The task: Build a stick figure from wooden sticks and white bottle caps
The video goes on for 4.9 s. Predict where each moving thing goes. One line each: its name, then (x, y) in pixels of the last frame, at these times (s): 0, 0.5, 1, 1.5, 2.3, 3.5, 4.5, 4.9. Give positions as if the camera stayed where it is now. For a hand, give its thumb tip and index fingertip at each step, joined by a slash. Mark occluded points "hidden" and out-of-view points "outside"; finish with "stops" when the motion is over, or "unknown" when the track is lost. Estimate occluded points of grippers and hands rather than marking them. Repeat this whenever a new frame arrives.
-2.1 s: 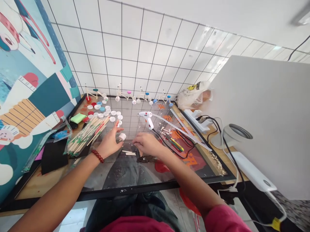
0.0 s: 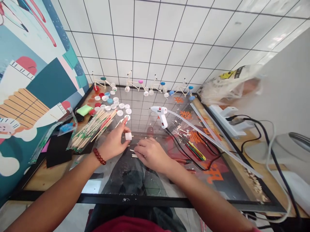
white bottle-cap wheel: (128, 136) (132, 140) (129, 135) (109, 143) (125, 127) (129, 138) (134, 138) (134, 137)
short wooden stick: (132, 151) (141, 142) (141, 142) stops
left hand: (128, 139)/(129, 117) (133, 145)/(131, 118) (131, 140)/(126, 115) (106, 146)/(125, 115) (126, 126)/(118, 111) (132, 140)/(129, 119) (132, 142)/(126, 117) (132, 139)/(125, 115)
right hand: (136, 152)/(137, 154) (145, 143)/(145, 144) (145, 144)/(145, 144) (144, 144)/(144, 143) (145, 141)/(146, 140) (144, 141)/(145, 141) (145, 143)/(146, 143) (146, 144)/(146, 144)

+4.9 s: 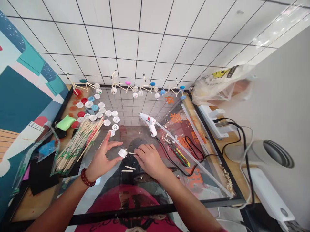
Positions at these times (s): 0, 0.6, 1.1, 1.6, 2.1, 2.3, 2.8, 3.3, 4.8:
white bottle-cap wheel: (123, 153) (123, 152) (125, 153) (126, 153) (126, 154) (125, 154) (124, 151) (118, 149) (118, 148)
short wooden stick: (132, 153) (132, 153) (131, 149) (133, 152) (134, 151) (133, 150) stops
white hot glue gun: (150, 121) (150, 121) (150, 121) (150, 121) (150, 121) (150, 121) (150, 121) (150, 121) (140, 148)
left hand: (121, 155)/(111, 130) (124, 155)/(115, 133) (126, 158)/(117, 134) (126, 159)/(120, 135) (124, 159)/(121, 135) (125, 159)/(120, 135) (123, 156)/(117, 134) (117, 152)/(111, 132) (116, 152)/(113, 133)
right hand: (135, 155)/(135, 155) (137, 153)/(136, 154) (135, 150)/(134, 151) (138, 152)/(135, 147) (139, 149)/(137, 151) (139, 148)/(137, 150) (141, 148)/(138, 146) (145, 132)/(149, 126) (142, 155)/(139, 150)

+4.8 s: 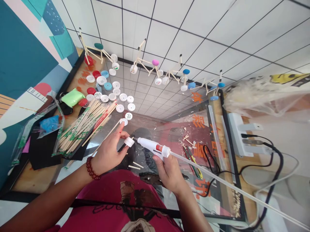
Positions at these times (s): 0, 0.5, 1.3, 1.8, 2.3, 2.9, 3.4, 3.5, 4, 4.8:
white hot glue gun: (155, 148) (155, 148) (155, 148) (156, 147) (157, 147) (155, 148) (161, 146) (168, 146) (173, 115) (172, 115)
left hand: (126, 144)/(127, 123) (126, 144)/(128, 124) (125, 144)/(129, 125) (126, 144)/(126, 121) (127, 144)/(124, 120) (126, 143)/(122, 120) (126, 144)/(122, 119) (126, 144)/(122, 119) (127, 143)/(122, 119) (127, 143)/(127, 127)
right hand: (155, 157)/(152, 149) (155, 156)/(153, 148) (155, 156)/(153, 148) (156, 155)/(153, 148) (156, 156)/(152, 150) (155, 157)/(151, 150) (159, 154)/(156, 145) (165, 154)/(161, 146) (171, 123)/(171, 119) (151, 146)/(147, 144)

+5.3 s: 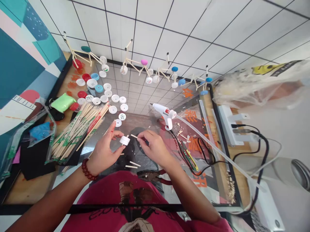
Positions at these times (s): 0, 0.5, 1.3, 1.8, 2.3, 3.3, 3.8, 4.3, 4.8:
left hand: (123, 144)/(122, 128) (123, 144)/(118, 121) (124, 144)/(121, 124) (126, 145)/(120, 121) (129, 145)/(122, 121) (125, 145)/(122, 123) stops

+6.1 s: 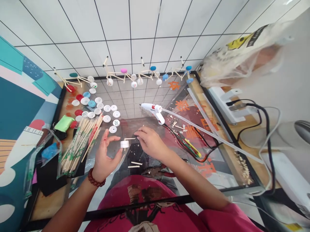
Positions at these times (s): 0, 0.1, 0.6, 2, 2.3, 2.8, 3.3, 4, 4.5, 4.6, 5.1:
red-handled pliers: (156, 171) (156, 171) (156, 171) (156, 171) (156, 171) (156, 171) (156, 171) (156, 171) (161, 169) (157, 161) (137, 148)
long wooden stick: hidden hidden hidden hidden hidden (102, 174) (102, 174) (100, 181) (100, 147) (99, 140) (106, 150)
left hand: (121, 147)/(109, 129) (121, 147)/(110, 129) (123, 146)/(113, 128) (118, 148)/(107, 130) (112, 149)/(98, 133) (105, 147)/(92, 130) (98, 176)/(101, 155) (96, 182)/(86, 151) (99, 151)/(74, 124) (100, 145)/(75, 121) (106, 149)/(97, 130)
right hand: (141, 137)/(133, 136) (140, 139)/(133, 138) (141, 140)/(133, 139) (147, 136)/(136, 136) (148, 146)/(141, 145) (136, 169)/(137, 171) (151, 167)/(148, 164) (185, 174)/(176, 170) (170, 173)/(172, 177) (162, 174)/(166, 176) (138, 171)/(132, 151)

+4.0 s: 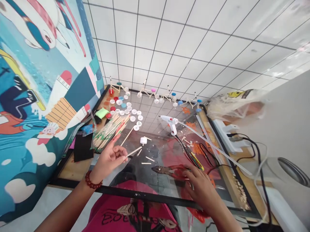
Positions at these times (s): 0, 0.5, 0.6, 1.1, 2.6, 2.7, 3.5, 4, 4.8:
red-handled pliers: (167, 170) (171, 171) (172, 161) (162, 144) (159, 146) (158, 148) (157, 149) (158, 149) (161, 147)
long wooden stick: (132, 153) (139, 130) (139, 125) (139, 135) (146, 134) stops
left hand: (126, 155)/(121, 133) (136, 133)/(124, 111) (138, 129)/(125, 109) (141, 134)/(132, 121) (147, 139)/(137, 122) (146, 138)/(136, 122) stops
right hand: (189, 180)/(181, 175) (178, 173)/(179, 177) (174, 168)/(176, 173) (160, 156)/(154, 143) (159, 159)/(151, 147) (158, 161)/(150, 149) (157, 161)/(150, 150) (158, 161)/(151, 150) (161, 158)/(154, 149)

